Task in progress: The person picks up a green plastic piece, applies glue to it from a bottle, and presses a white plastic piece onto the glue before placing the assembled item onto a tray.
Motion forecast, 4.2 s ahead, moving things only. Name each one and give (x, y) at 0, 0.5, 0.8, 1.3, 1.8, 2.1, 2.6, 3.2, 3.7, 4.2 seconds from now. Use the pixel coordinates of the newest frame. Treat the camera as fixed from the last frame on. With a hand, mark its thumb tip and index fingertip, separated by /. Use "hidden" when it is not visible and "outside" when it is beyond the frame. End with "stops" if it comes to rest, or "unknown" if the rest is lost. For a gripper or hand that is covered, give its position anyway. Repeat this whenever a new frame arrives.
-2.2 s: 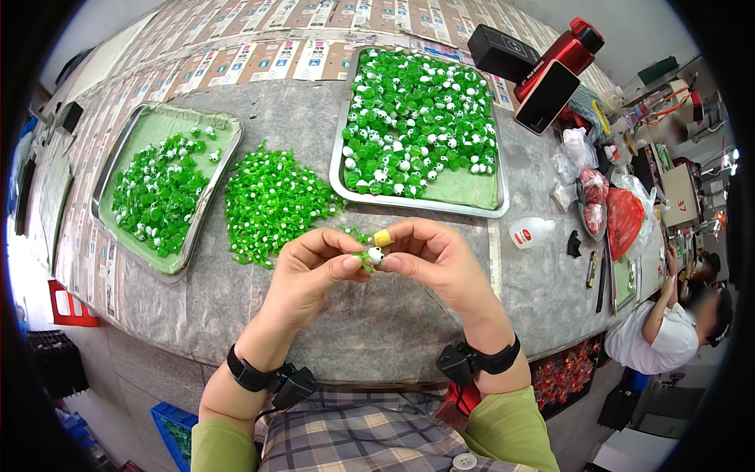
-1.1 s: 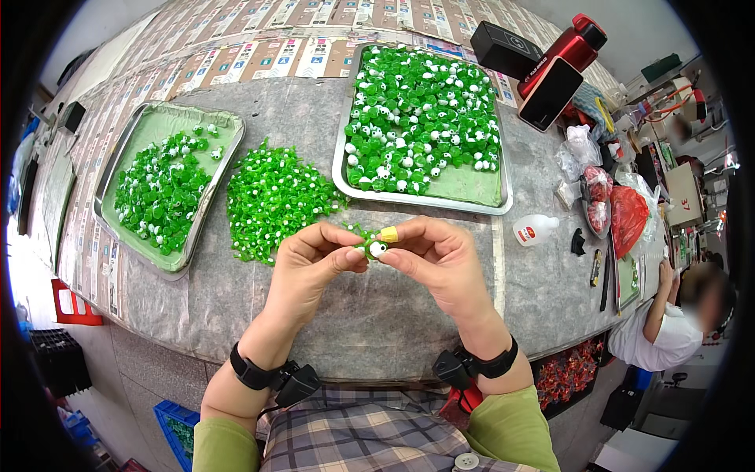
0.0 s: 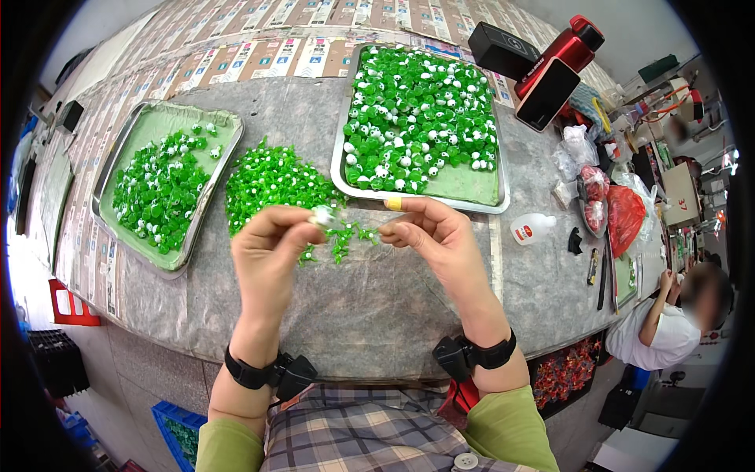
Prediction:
white glue bottle with red label: (531, 229) (531, 229) (531, 229) (531, 229) (527, 224) (545, 203) (475, 246) (453, 252) (462, 243) (456, 249)
small green plastic piece: (368, 236) (365, 235) (367, 245) (347, 233) (350, 234) (359, 245) (355, 244) (357, 245) (356, 242) (354, 238)
left hand: (308, 224)/(308, 216) (287, 209)/(306, 195) (366, 251)/(368, 237) (343, 236)/(348, 228) (340, 236)/(347, 224) (346, 243)/(353, 230) (341, 243)/(345, 236) (344, 242)/(347, 238) (344, 241)/(348, 241) (343, 241)/(344, 228)
right hand: (398, 230)/(389, 215) (374, 244)/(382, 230) (376, 251)/(380, 239) (545, 217)/(561, 201) (517, 235)/(530, 219) (530, 211)/(539, 187) (465, 274)/(505, 223) (426, 273)/(465, 235) (439, 262)/(474, 226) (441, 265)/(466, 234)

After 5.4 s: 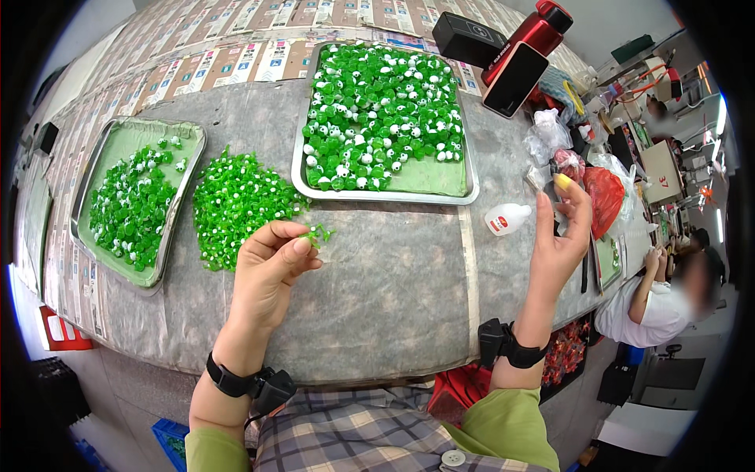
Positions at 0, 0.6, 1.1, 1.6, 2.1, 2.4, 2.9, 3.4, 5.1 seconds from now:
white glue bottle with red label: (507, 218) (507, 218) (507, 218) (507, 218) (507, 218) (507, 218) (507, 218) (507, 218) (516, 206)
small green plastic piece: (313, 240) (308, 240) (325, 261) (319, 249) (320, 249) (325, 255) (311, 240) hidden (126, 144)
white panda-like plastic piece: hidden (397, 165) (335, 260) (335, 245) (328, 249) (335, 251) (319, 237) hidden (126, 144)
left hand: (301, 239)/(300, 231) (298, 243)/(301, 234) (318, 259)/(323, 250) (310, 250)/(313, 241) (318, 254)/(314, 245) (324, 261)/(319, 253) (299, 244)/(295, 235) (192, 211)/(212, 190) (304, 245)/(304, 234)
right hand: (531, 199)/(547, 185) (401, 175)/(404, 161) (348, 266)/(346, 226) (346, 254)/(340, 237) (344, 257)/(339, 238) (349, 255)/(335, 235) (342, 240)/(330, 223) (344, 229)/(333, 220) (502, 213)/(510, 199)

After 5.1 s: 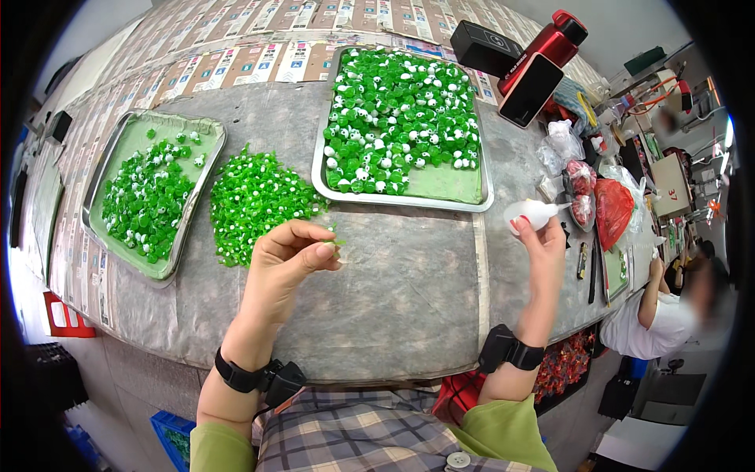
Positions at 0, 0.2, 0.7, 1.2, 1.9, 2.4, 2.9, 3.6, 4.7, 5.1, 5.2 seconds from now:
white glue bottle with red label: (530, 215) (523, 194) (445, 253) (447, 253) (451, 252) (431, 251) (521, 208) (519, 227) stops
right hand: (516, 221)/(524, 208) (514, 211)/(517, 180) (416, 282)/(461, 234) unknown

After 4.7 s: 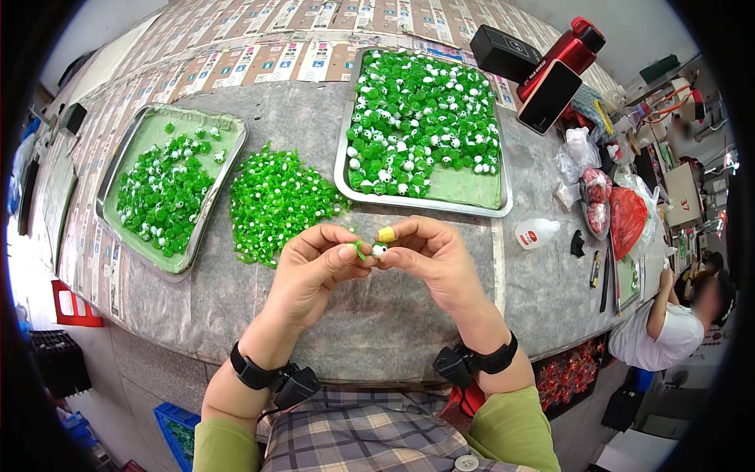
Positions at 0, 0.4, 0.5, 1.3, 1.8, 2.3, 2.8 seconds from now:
small green plastic piece: (360, 249) (361, 246) (366, 248) (370, 258) (370, 257) (375, 254) (275, 190)
white panda-like plastic piece: (379, 250) (384, 246) (381, 248) (378, 256) (377, 254) (383, 251) (277, 181)
left hand: (347, 246)/(354, 239) (348, 245)/(351, 237) (352, 246)/(355, 240) (365, 264)/(363, 256) (365, 263)/(360, 255) (368, 261)/(363, 253) (271, 198)/(269, 195)
right hand: (389, 254)/(384, 236) (394, 253)/(390, 235) (393, 255)/(389, 237) (389, 256)/(376, 241) (387, 253)/(375, 243) (390, 251)/(381, 241) (389, 233)/(381, 224)

